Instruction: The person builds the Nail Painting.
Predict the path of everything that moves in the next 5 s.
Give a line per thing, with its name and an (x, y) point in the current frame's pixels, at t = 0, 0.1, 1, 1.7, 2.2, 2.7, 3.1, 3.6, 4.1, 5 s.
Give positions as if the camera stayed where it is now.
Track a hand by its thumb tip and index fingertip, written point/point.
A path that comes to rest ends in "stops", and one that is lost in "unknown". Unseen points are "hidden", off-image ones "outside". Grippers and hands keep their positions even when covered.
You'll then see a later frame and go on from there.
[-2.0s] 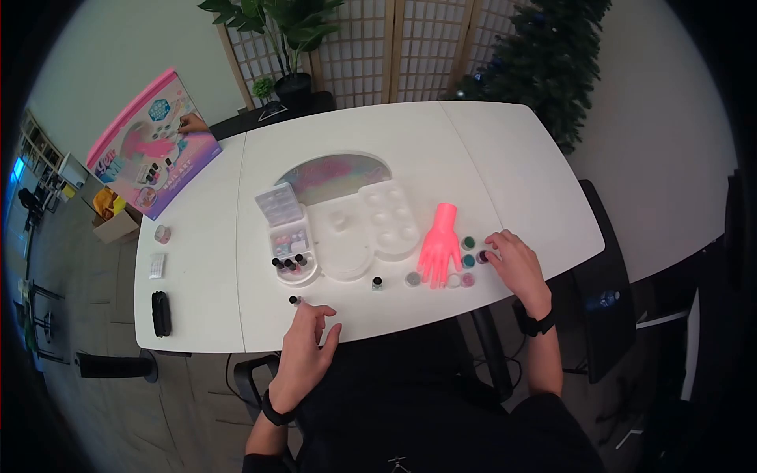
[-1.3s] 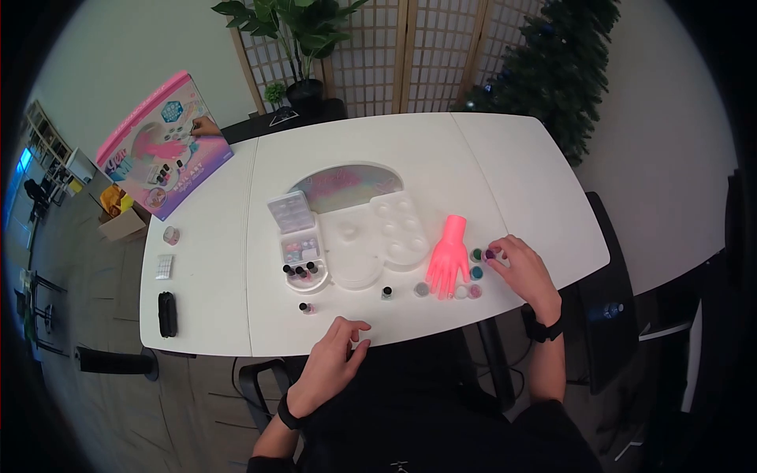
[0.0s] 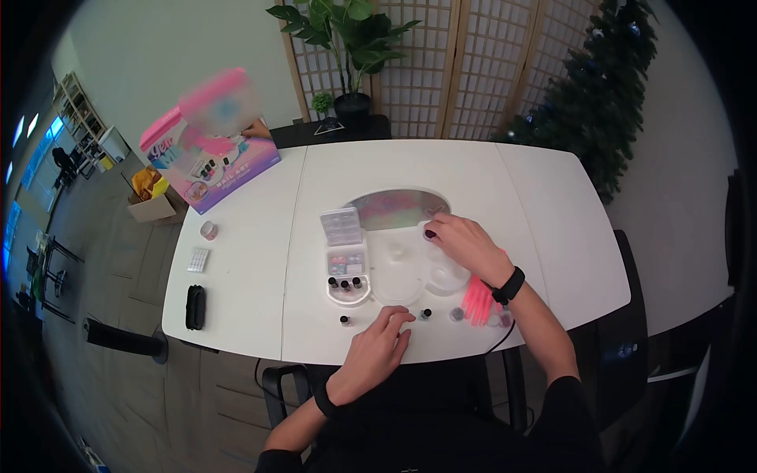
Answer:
green glitter pot: hidden hidden (514, 285) (498, 258) (452, 231) stops
teal glitter pot: (509, 302) (509, 302) (509, 302) (509, 302) (509, 302) (509, 302) (509, 302) (509, 302) (509, 303) (488, 269)
left hand: (407, 334)/(409, 320) (410, 333)/(413, 319) (510, 334)/(519, 324) (478, 348)/(478, 339) (471, 352)/(468, 344) (490, 331)/(493, 319) (505, 328)/(505, 319) (505, 327)/(507, 315) (510, 335)/(519, 318) (436, 254)/(438, 241)
right hand: (440, 238)/(435, 232) (447, 239)/(442, 228) (519, 294)/(522, 282) (502, 265)/(504, 254) (457, 237)/(455, 225) (484, 241)/(482, 222) (528, 294)/(521, 287) (523, 299)/(518, 291) (515, 307)/(513, 297) (493, 277)/(493, 263)

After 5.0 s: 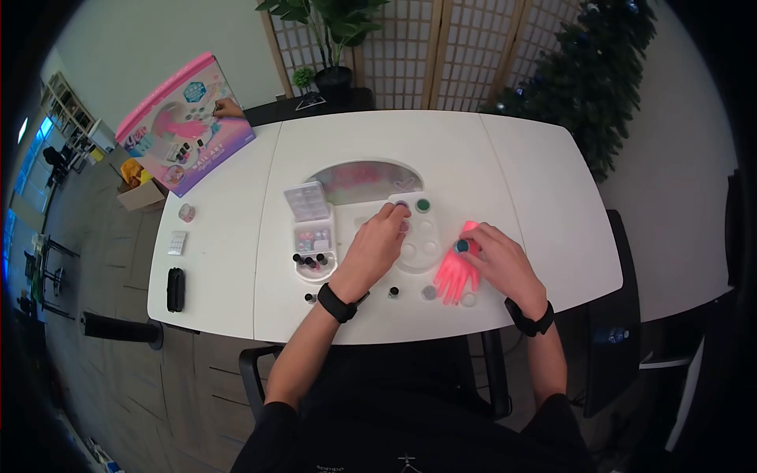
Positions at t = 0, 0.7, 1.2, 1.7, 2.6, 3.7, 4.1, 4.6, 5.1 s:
teal glitter pot: (461, 246) (427, 224) stops
silver glitter pot: (429, 292) (429, 292) (429, 292) (429, 292) hidden (407, 249) stops
white glitter pot: (468, 299) (468, 299) (468, 299) (468, 299) (468, 299) (439, 254) (429, 246) stops
left hand: (404, 229)/(406, 215) (407, 228)/(405, 221) (408, 228)/(405, 221) (408, 227)/(406, 222) (421, 305)/(430, 290) (406, 255)/(412, 236) (407, 259)/(413, 241) (408, 258)/(413, 242) (407, 266)/(409, 237)
right hand: (466, 255)/(466, 239) (432, 233)/(430, 218) (432, 231)/(429, 216) (431, 233)/(429, 219) (476, 299)/(476, 287) (446, 263)/(445, 247) (438, 255)/(435, 238) (436, 256)/(432, 242) (479, 279)/(488, 254)

